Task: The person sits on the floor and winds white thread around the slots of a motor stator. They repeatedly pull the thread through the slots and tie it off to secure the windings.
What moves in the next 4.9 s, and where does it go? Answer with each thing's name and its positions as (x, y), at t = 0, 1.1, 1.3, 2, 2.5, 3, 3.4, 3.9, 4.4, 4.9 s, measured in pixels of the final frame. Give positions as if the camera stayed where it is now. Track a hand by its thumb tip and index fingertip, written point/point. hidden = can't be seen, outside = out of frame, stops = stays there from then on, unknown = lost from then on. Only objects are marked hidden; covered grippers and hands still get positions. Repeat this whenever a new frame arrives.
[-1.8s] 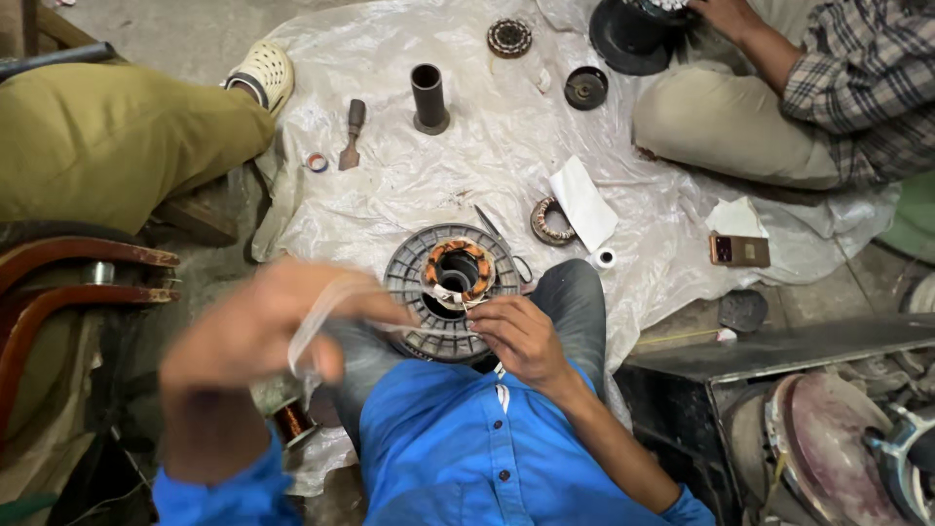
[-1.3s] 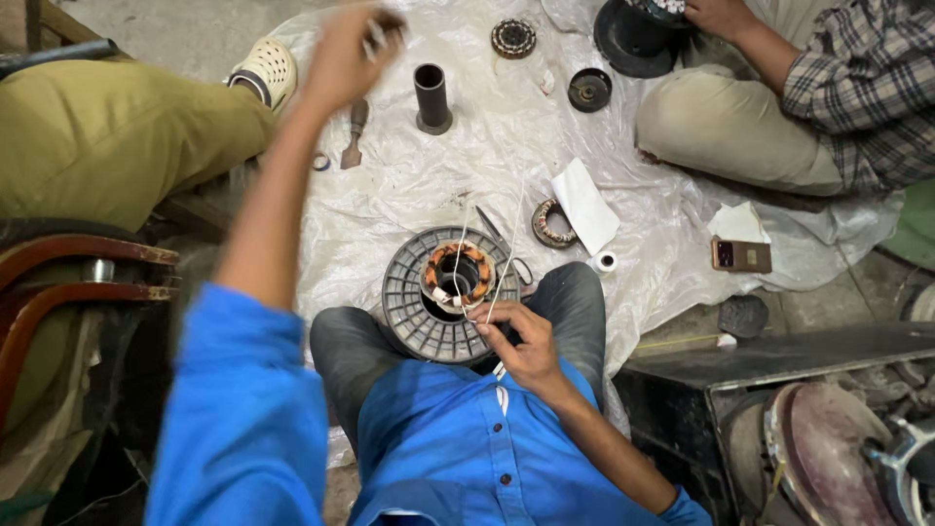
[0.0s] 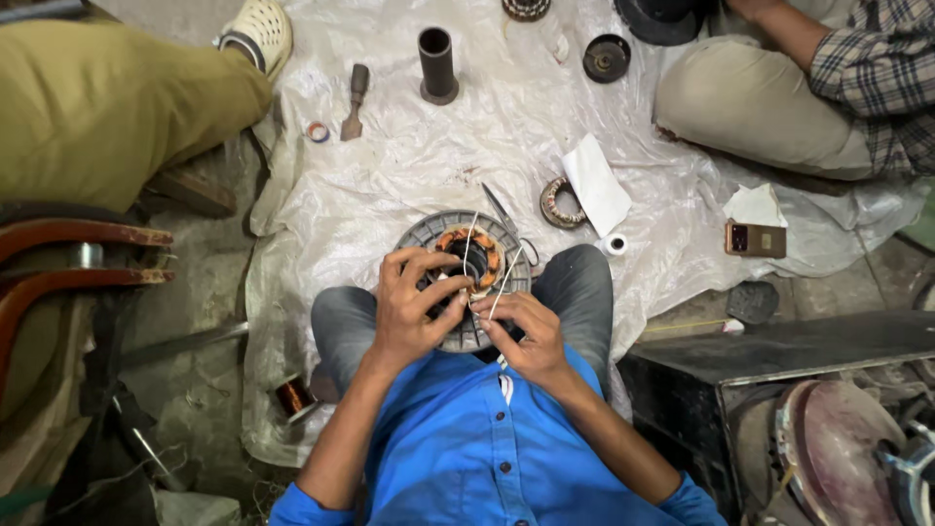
white thread: (504, 278) (479, 265) (474, 256) (473, 241) (474, 253) (588, 271) (501, 285) (592, 270) (479, 323) (468, 333)
right hand: (482, 322)/(485, 315) (470, 283)/(474, 276) (467, 274)/(473, 268) (471, 265)/(478, 253) (492, 292)/(504, 273) (743, 253)/(752, 254) (520, 301)/(527, 280) (748, 246)/(777, 233) (481, 334)/(483, 323) (483, 393)/(485, 392)

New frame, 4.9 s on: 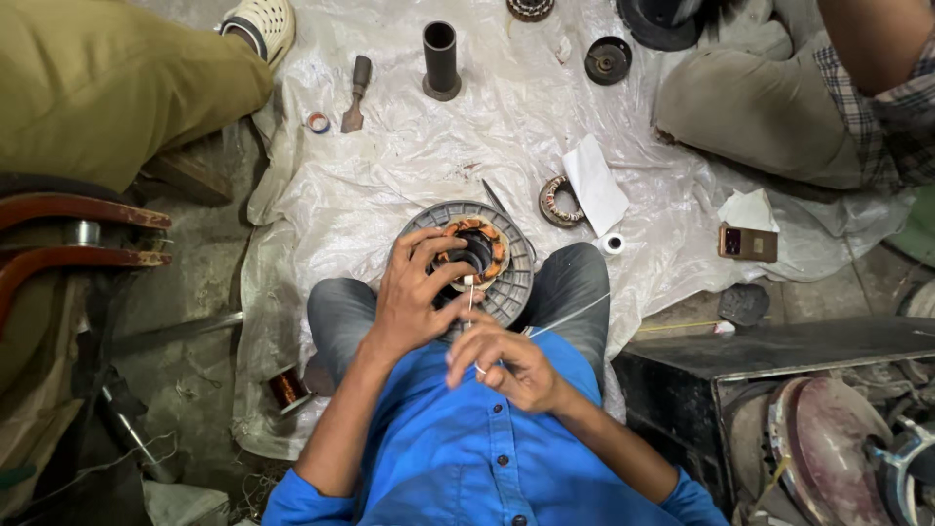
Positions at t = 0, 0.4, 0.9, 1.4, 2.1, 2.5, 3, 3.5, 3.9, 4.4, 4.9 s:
white thread: (472, 319) (474, 318) (477, 338) (475, 326) (476, 315) (538, 343) (498, 334) (535, 348) (497, 343) (526, 379) (498, 363)
left hand: (477, 297)/(468, 271) (474, 296)/(468, 272) (479, 308)/(482, 291) (508, 375)/(510, 356) (515, 358)/(517, 343) (522, 371)/(518, 356) (505, 354)/(487, 327) (469, 397)/(469, 380) (494, 366)/(480, 340) (441, 446)/(420, 440) (432, 397)/(437, 384)
right hand: (487, 376)/(488, 377) (502, 358)/(498, 365) (483, 396)/(492, 386) (553, 333)/(542, 326) (568, 345)/(540, 329) (640, 273)/(626, 266) (551, 398)/(523, 306) (732, 257)/(713, 227) (504, 421)/(483, 316) (724, 256)/(725, 242) (683, 253)/(683, 240)

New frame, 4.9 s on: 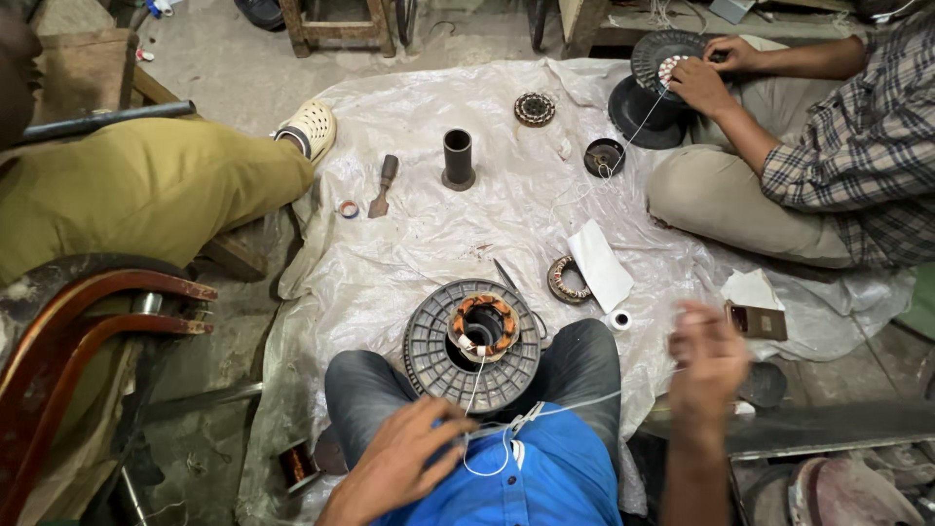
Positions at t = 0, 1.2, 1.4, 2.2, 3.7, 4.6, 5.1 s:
white thread: (514, 424) (494, 432) (498, 436) (472, 431) (504, 436) (461, 379) (470, 388)
left hand: (451, 456)/(456, 444) (493, 390)/(491, 379) (494, 378)/(492, 367) (492, 368)/(478, 336) (509, 399)/(502, 389) (507, 447)/(512, 442) (457, 406)/(471, 401)
right hand: (685, 319)/(683, 307) (506, 389)/(508, 371) (521, 377)/(525, 370) (526, 340)/(530, 340) (524, 358)/(524, 340) (542, 452)/(539, 434) (651, 368)/(699, 320)

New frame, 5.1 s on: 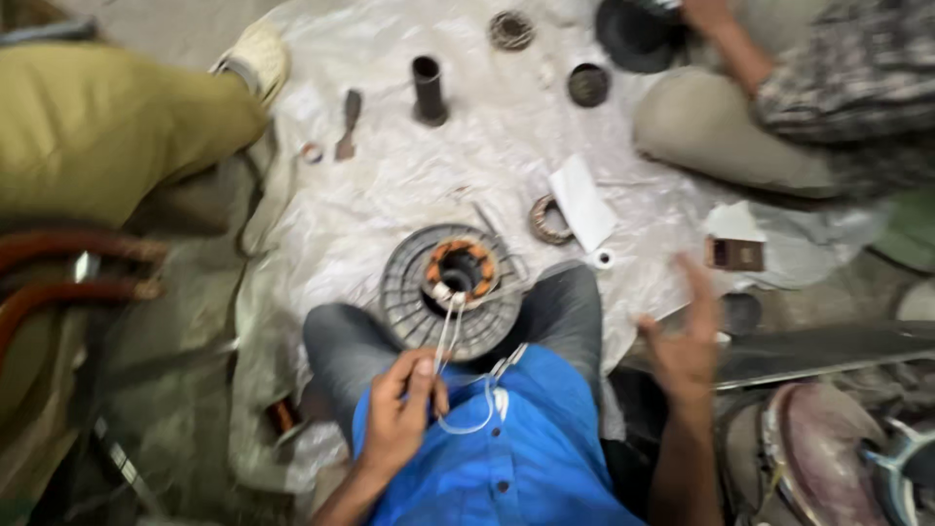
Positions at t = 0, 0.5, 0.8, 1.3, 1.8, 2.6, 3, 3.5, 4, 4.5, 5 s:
white thread: (446, 343) (472, 328) (477, 331) (463, 339) (454, 334) (489, 285) (489, 284) (491, 271) (474, 259) (471, 246) (477, 287)
left hand: (433, 363)/(448, 355) (501, 380)/(497, 358) (494, 383)/(496, 371) (472, 382)/(482, 377) (458, 386)/(480, 381) (460, 224)/(458, 199) (451, 311)/(448, 287) (456, 307)/(449, 288) stops
right hand: (631, 312)/(681, 260) (824, 343)/(869, 241) (499, 338)/(505, 287) (532, 300)/(532, 297) (655, 255)/(685, 223) (478, 328)/(474, 314) (471, 326)/(471, 321) (475, 300)/(475, 295) (459, 276)/(461, 267) (462, 272)/(466, 262) (490, 316)/(500, 298)

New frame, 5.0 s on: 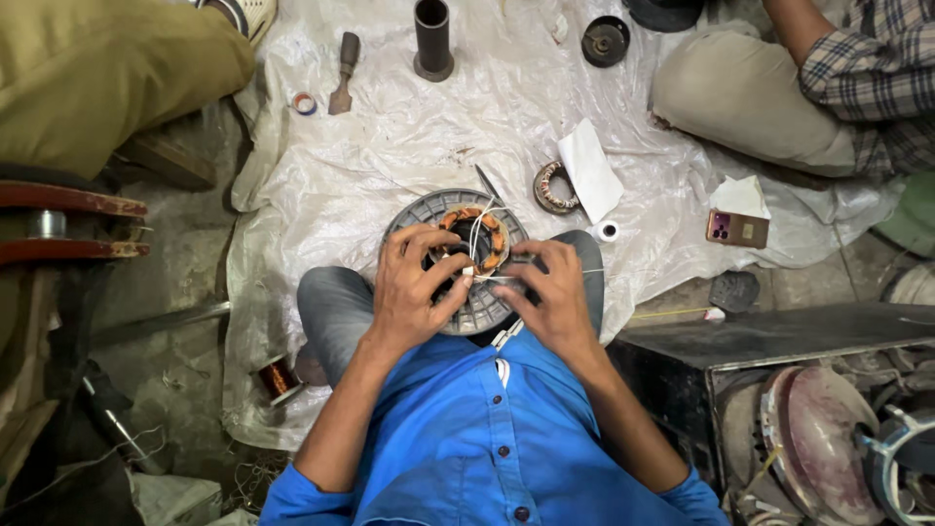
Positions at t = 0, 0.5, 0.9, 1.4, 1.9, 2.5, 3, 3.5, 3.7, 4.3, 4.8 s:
white thread: (489, 263) (574, 264) (491, 278) (487, 321) (486, 299) (474, 300) (481, 359) (540, 316) (560, 307) (523, 326) (490, 345)
left hand: (467, 280)/(464, 263) (465, 278)/(462, 261) (466, 279)/(465, 262) (465, 280)/(463, 263) (475, 291)/(469, 267) (463, 288)/(465, 263) (477, 339)/(477, 321) (496, 358)/(484, 348) (486, 356)/(476, 345) (517, 364)/(515, 364) (491, 373)/(476, 322)
right hand: (501, 294)/(512, 275) (751, 239)/(780, 233) (486, 295)/(493, 282) (494, 354)/(499, 348) (511, 331)/(508, 336) (486, 348)/(487, 353) (489, 383)/(497, 373) (601, 286)/(598, 271) (711, 237)/(710, 219) (550, 338)/(547, 275) (585, 347)/(568, 273)

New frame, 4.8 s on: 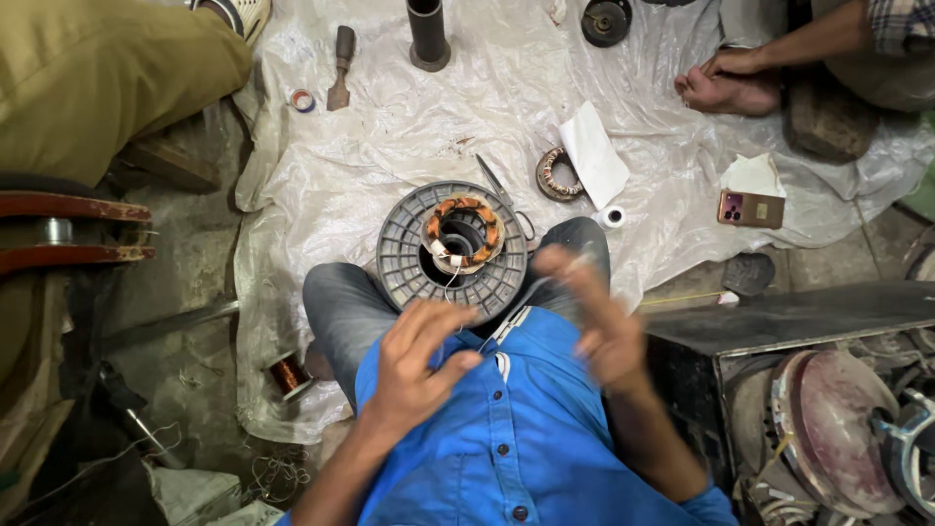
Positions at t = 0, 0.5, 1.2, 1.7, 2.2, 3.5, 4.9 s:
white thread: (485, 339) (532, 352) (522, 336) (488, 359) (464, 362) (450, 356) (449, 359)
left hand: (486, 367)/(471, 315) (492, 409)/(487, 399) (477, 404)/(491, 393) (475, 321)/(478, 305) (469, 312)/(466, 304) (460, 287)/(446, 255) (460, 285)/(447, 251)
right hand: (580, 340)/(563, 265) (663, 235)/(650, 222) (588, 252)/(587, 247) (525, 305)/(530, 291) (484, 317)/(485, 299) (499, 253)/(509, 250) (485, 254)/(491, 251)

